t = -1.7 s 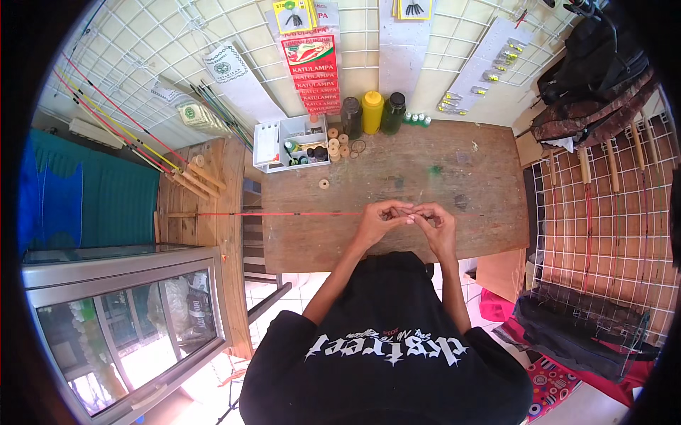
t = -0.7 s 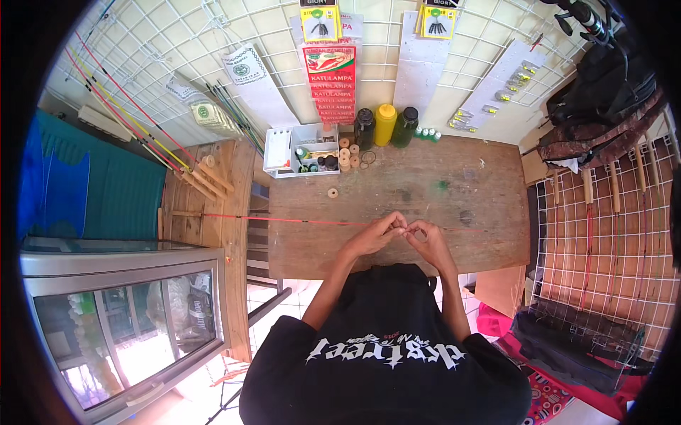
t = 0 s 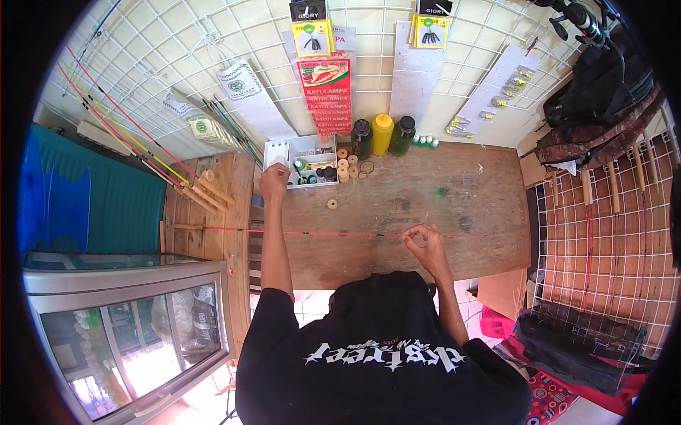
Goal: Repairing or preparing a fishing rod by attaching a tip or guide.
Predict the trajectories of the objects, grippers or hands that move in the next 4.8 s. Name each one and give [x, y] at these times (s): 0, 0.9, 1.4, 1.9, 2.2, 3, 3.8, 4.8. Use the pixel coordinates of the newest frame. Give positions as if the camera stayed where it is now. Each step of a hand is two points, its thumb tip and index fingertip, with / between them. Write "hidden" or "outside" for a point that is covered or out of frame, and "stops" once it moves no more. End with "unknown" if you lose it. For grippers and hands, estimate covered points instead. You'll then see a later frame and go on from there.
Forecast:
small orange bead: hidden [303, 172] [415, 227] [425, 231] [425, 232] [425, 231] hidden [471, 220]
left hand: [287, 170]/[286, 171] [304, 174]/[303, 171] [413, 227]/[415, 220] [422, 229]/[423, 227] [422, 230]/[424, 228] [423, 231]/[425, 228] [429, 242]/[427, 238] [482, 206]/[478, 205]
right hand: [405, 238]/[408, 237] [417, 234]/[419, 232] [435, 234]/[437, 231] [435, 238]/[440, 233] [435, 238]/[440, 233] [435, 239]/[440, 234] [437, 246]/[440, 238] [475, 231]/[474, 226]

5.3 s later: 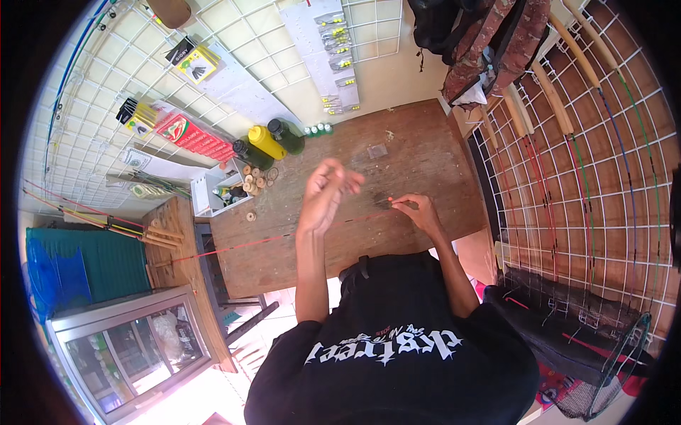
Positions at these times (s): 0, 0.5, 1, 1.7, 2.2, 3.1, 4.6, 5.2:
left hand: [351, 176]/[351, 177] [339, 175]/[341, 176] [377, 189]/[379, 191] [392, 200]/[390, 201] [393, 194]/[389, 197] [385, 190]/[385, 204] [395, 194]/[390, 197] [388, 182]/[385, 188]

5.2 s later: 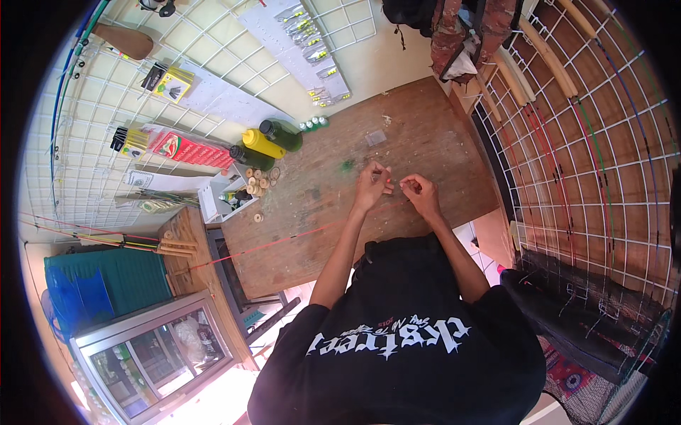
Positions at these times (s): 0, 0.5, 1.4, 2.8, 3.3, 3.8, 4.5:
small orange bead: [392, 187] [392, 187] [393, 187] [417, 195] [415, 195] [409, 191] [406, 190]
left hand: [389, 169]/[386, 175] [388, 170]/[388, 175] [391, 177]/[390, 178] [362, 151]/[360, 154] [344, 163]/[345, 164] [330, 166]/[331, 168] [325, 166]/[328, 168]
right hand: [402, 185]/[404, 182] [404, 183]/[406, 182] [403, 182]/[405, 181] [416, 192]/[417, 191] stops

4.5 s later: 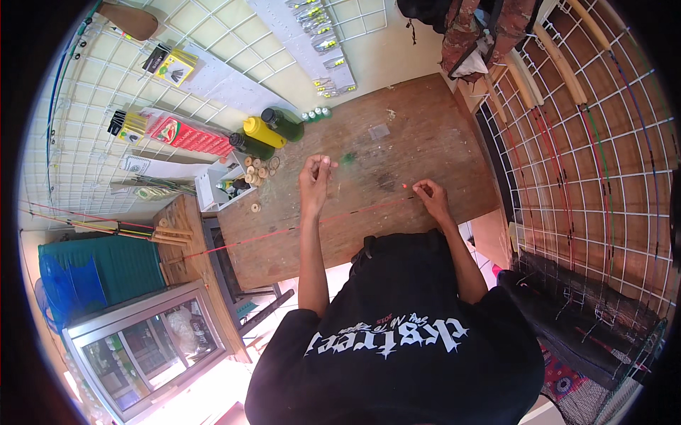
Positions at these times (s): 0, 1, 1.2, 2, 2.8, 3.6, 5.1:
thin red fishing rod: [253, 238] [253, 238] [253, 238] [255, 238] [255, 232] [270, 231] [266, 233]
small orange bead: [405, 186] hidden hidden hidden [394, 181] [386, 196] [386, 196]
left hand: [326, 158]/[329, 160] [372, 190]/[370, 191] [373, 192]/[371, 191] [349, 210]/[345, 210] [318, 211]/[314, 214] [326, 220]/[321, 222] [329, 223]/[323, 224]
right hand: [414, 188]/[415, 187] [399, 186]/[396, 175] [379, 197]/[375, 188] [431, 162]/[432, 161] [406, 177]/[409, 176] [361, 201]/[363, 200] [363, 206]/[363, 202]

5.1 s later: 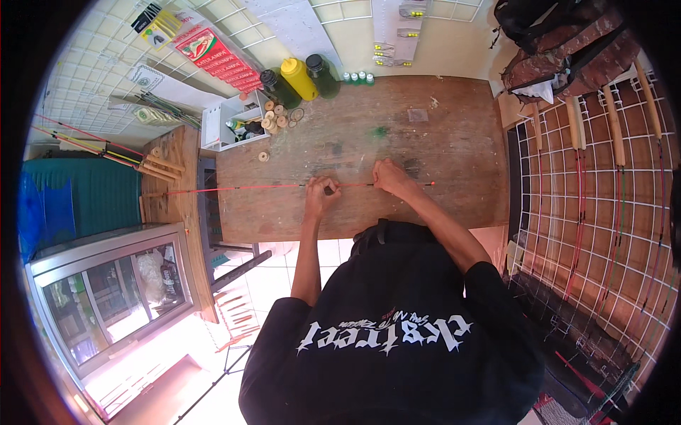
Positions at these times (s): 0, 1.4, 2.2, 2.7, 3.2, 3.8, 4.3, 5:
left hand: [338, 192]/[332, 192] [345, 201]/[339, 198] [363, 190]/[363, 185] [359, 181]/[363, 177] stops
right hand: [377, 184]/[378, 180] [370, 191]/[369, 186] [371, 188]/[371, 184] [380, 178]/[380, 173] [383, 171]/[385, 170] [379, 177]/[383, 176] stops

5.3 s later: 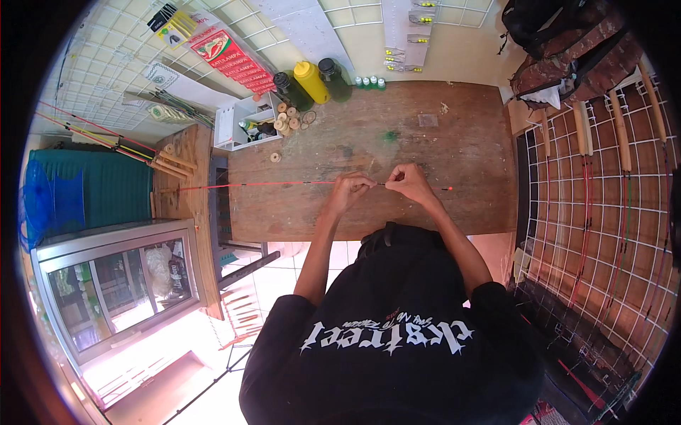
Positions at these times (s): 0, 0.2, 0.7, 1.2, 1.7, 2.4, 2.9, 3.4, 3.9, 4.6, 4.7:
left hand: [367, 188]/[373, 183] [367, 188]/[373, 184] [369, 188]/[373, 184] [374, 184]/[373, 180] [376, 181]/[377, 175] [374, 177]/[373, 169] [373, 170]/[371, 171] [375, 169]/[374, 171] [385, 176]/[384, 178] [387, 181]/[386, 181] [388, 181]/[387, 182]

